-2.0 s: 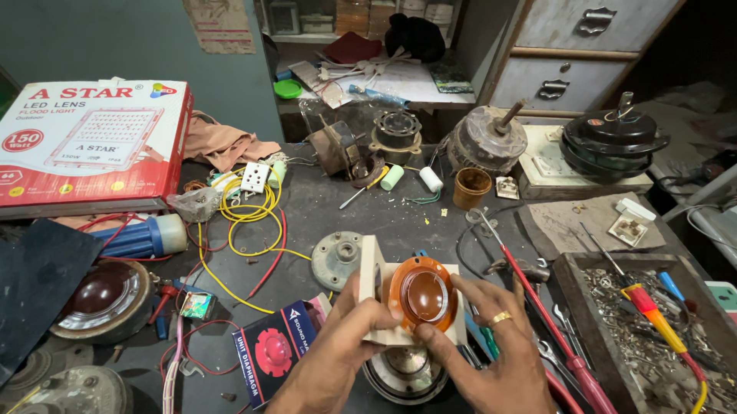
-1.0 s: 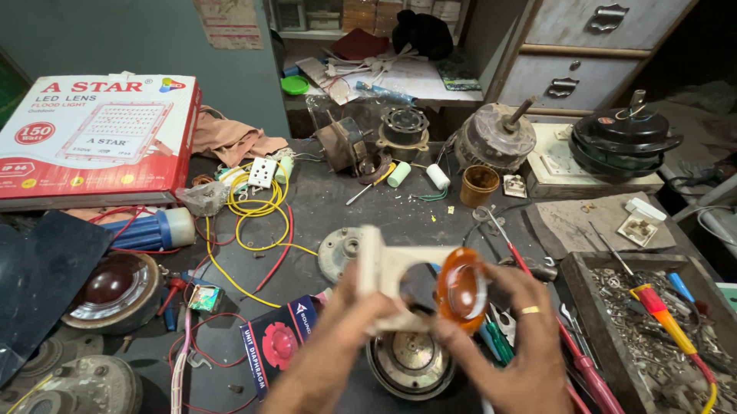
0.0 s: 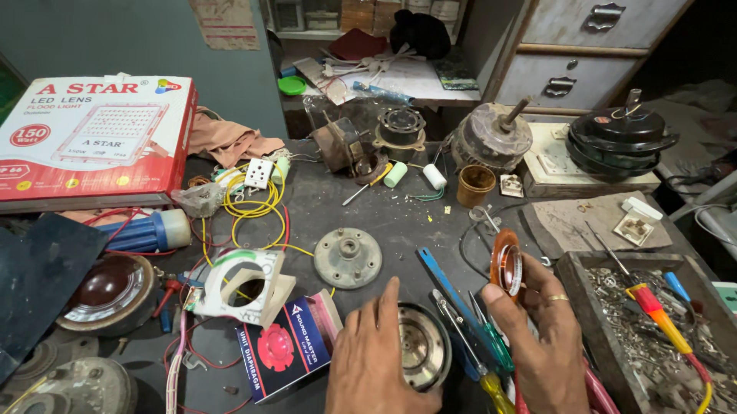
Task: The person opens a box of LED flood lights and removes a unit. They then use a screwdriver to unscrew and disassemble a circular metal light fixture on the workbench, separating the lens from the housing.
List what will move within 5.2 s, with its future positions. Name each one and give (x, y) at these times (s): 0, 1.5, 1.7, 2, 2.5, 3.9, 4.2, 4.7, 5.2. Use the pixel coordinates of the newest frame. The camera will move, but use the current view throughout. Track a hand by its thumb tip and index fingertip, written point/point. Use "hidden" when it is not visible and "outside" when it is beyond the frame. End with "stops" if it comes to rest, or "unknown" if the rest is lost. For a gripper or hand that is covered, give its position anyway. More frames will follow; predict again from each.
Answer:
orange domed speaker diaphragm: (507, 265) (434, 306) (441, 316) (440, 320) (440, 318) (430, 292) (435, 305) (447, 324) (423, 331)
left hand: (429, 391)/(386, 275) (403, 302)/(408, 286) (413, 311)/(421, 297) (413, 313)/(420, 301) (411, 311)/(418, 298) (395, 294)/(399, 284) (395, 304)/(403, 293) (407, 310)/(415, 302) (364, 280)/(358, 264)
right hand: (493, 294)/(515, 261) (468, 317)/(483, 275) (451, 326)/(464, 289) (472, 308)/(471, 292) (488, 299)/(489, 284) (502, 294)/(469, 291) (491, 307)/(457, 293) (496, 303)/(444, 296) (413, 368)/(439, 290)

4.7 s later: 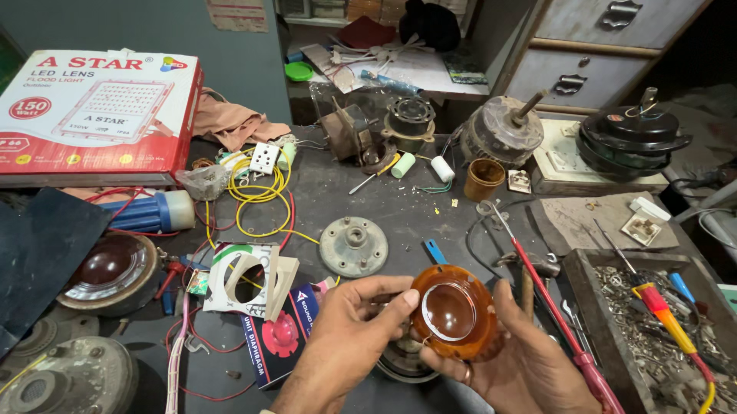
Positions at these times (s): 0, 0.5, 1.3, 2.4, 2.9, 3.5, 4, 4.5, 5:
orange domed speaker diaphragm: (453, 312) (427, 318) (408, 330) (407, 334) (406, 333) (519, 265) stops
white cardboard insert with round hole: (248, 279) (248, 279) (248, 279) (248, 279) (248, 279) (248, 279) (222, 270) (146, 113) (243, 205)
dark blue and pink diaphragm box: (282, 336) (282, 336) (282, 336) (282, 336) (282, 336) (282, 336) (321, 299) (243, 164) (270, 217)
left hand: (412, 296)/(419, 290) (369, 265)/(363, 250) (374, 267)/(354, 246) (359, 255)/(326, 231) (359, 255)/(325, 231) (343, 320)/(309, 253) (311, 347)/(304, 251) (247, 221)/(223, 125) (376, 278)/(356, 206)
right hand: (503, 291)/(449, 284) (417, 354)/(445, 278) (392, 378)/(421, 281) (406, 377)/(408, 298) (404, 375)/(404, 297) (562, 264)/(515, 244) (560, 262)/(505, 246) (570, 256)/(510, 238) (567, 262)/(507, 246)

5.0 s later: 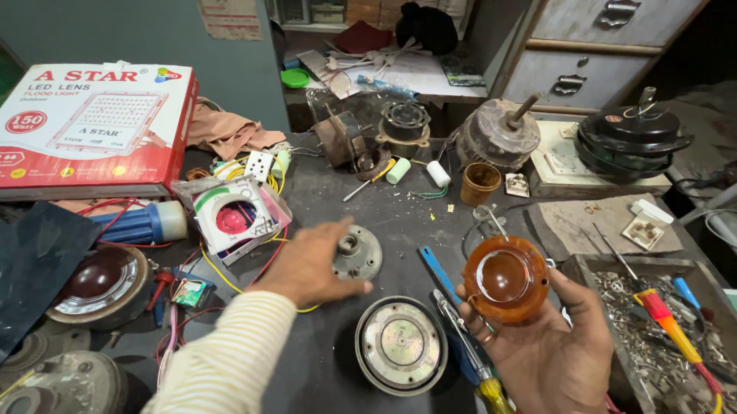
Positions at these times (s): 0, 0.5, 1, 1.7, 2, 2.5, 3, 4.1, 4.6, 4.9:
orange domed speaker diaphragm: (506, 278) (492, 306) (466, 324) (439, 344) (444, 334) (417, 310) stops
grey round metal cover: (354, 253) (307, 180) (288, 298) (339, 328) (368, 375) (368, 382) (367, 372) (385, 366) stops
red and yellow soldering iron: (658, 309) (658, 309) (658, 309) (658, 309) (658, 309) (658, 309) (658, 309) (658, 309) (660, 304) (702, 286)
left hand: (366, 288)/(346, 214) (314, 164)/(317, 160) (230, 268)/(320, 263) (302, 280)/(339, 299) (328, 393)/(346, 343) (332, 384)/(344, 337) outside/(347, 320) outside/(342, 318) outside/(341, 316) outside/(341, 315)
right hand: (560, 272)/(499, 254) (536, 278)/(452, 271) (389, 402)/(363, 407) (485, 283)/(430, 300) (449, 291)/(435, 297) (445, 282)/(448, 260) (409, 389)/(406, 352) (674, 322)/(662, 330) (700, 322)/(695, 323) (715, 316)/(707, 311)

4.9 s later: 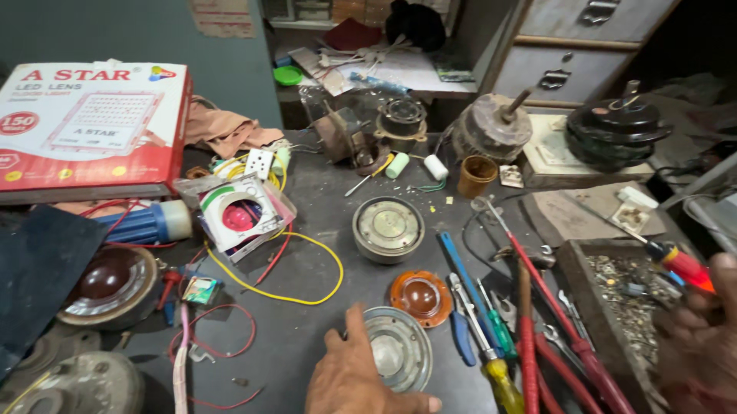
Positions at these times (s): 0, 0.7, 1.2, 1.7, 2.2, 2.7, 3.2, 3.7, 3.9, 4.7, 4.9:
grey round metal cover: (390, 350) (389, 347) (387, 343) (386, 342) (386, 343) (385, 344) (387, 345) (388, 344) (375, 338) (367, 332) (367, 332)
red and yellow soldering iron: (684, 266) (540, 334) (583, 312) (622, 298) (659, 275) (636, 266) (632, 270) (634, 261) (575, 324) (477, 365) (471, 363)
left hand: (428, 410)/(347, 306) (423, 403)/(341, 311) (421, 400)/(340, 309) (421, 396)/(340, 306) (419, 394)/(341, 308) (419, 396)/(342, 312) (419, 397)/(341, 312) (419, 402)/(344, 303) (414, 394)/(337, 295) (413, 377)/(327, 303) (412, 376)/(327, 306)
right hand: (696, 295)/(688, 291) (560, 317)/(547, 350) (599, 304)/(587, 312) (632, 285)/(610, 283) (628, 258)/(632, 267) (612, 248)/(623, 255) (612, 256)/(623, 259) (629, 255)/(619, 269) (580, 322)/(581, 321) (492, 358)/(497, 354) (486, 354)/(490, 353)

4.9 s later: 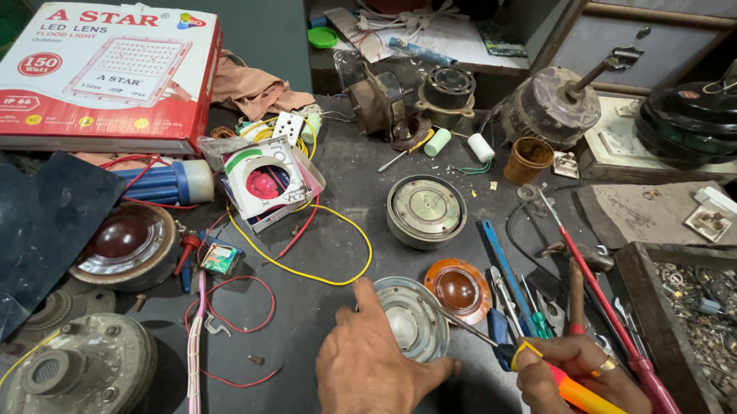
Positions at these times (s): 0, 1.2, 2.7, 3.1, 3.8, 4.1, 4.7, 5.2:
red and yellow soldering iron: (555, 376) (550, 375) (539, 382) stops
right hand: (530, 357)/(534, 355) (525, 354)/(527, 353) (512, 366)/(519, 356) stops

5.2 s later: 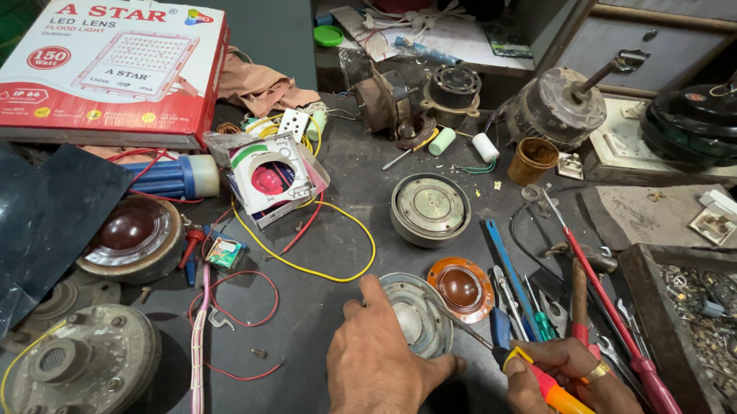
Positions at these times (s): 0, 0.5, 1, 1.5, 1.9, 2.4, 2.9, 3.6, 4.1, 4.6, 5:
grey round metal cover: (410, 316) (374, 293) (392, 281) (364, 316) (384, 337) (386, 355) (390, 344) (402, 349) stops
red and yellow soldering iron: (540, 381) (591, 370) (596, 370) (594, 374) (571, 378) (566, 388) (531, 382) (519, 381) (522, 382) (523, 381) (518, 387)
left hand: (456, 372)/(369, 290) (379, 316)/(350, 256) (372, 296)/(390, 270) (354, 282)/(330, 287) (365, 316)/(338, 309) (364, 320)/(335, 330) (358, 315)/(342, 319) (366, 332)/(357, 312) (368, 345)/(355, 305) (364, 342)/(353, 299) (361, 340)/(352, 298)
right hand: (517, 365)/(521, 356) (566, 345)/(568, 338) (572, 339)/(574, 333) (571, 350)/(570, 341) (543, 357)/(540, 349) (543, 369)/(545, 361) (505, 366)/(510, 360) (495, 363)/(495, 360) (497, 362)/(499, 359) (496, 362)/(499, 357) (492, 366)/(498, 363)

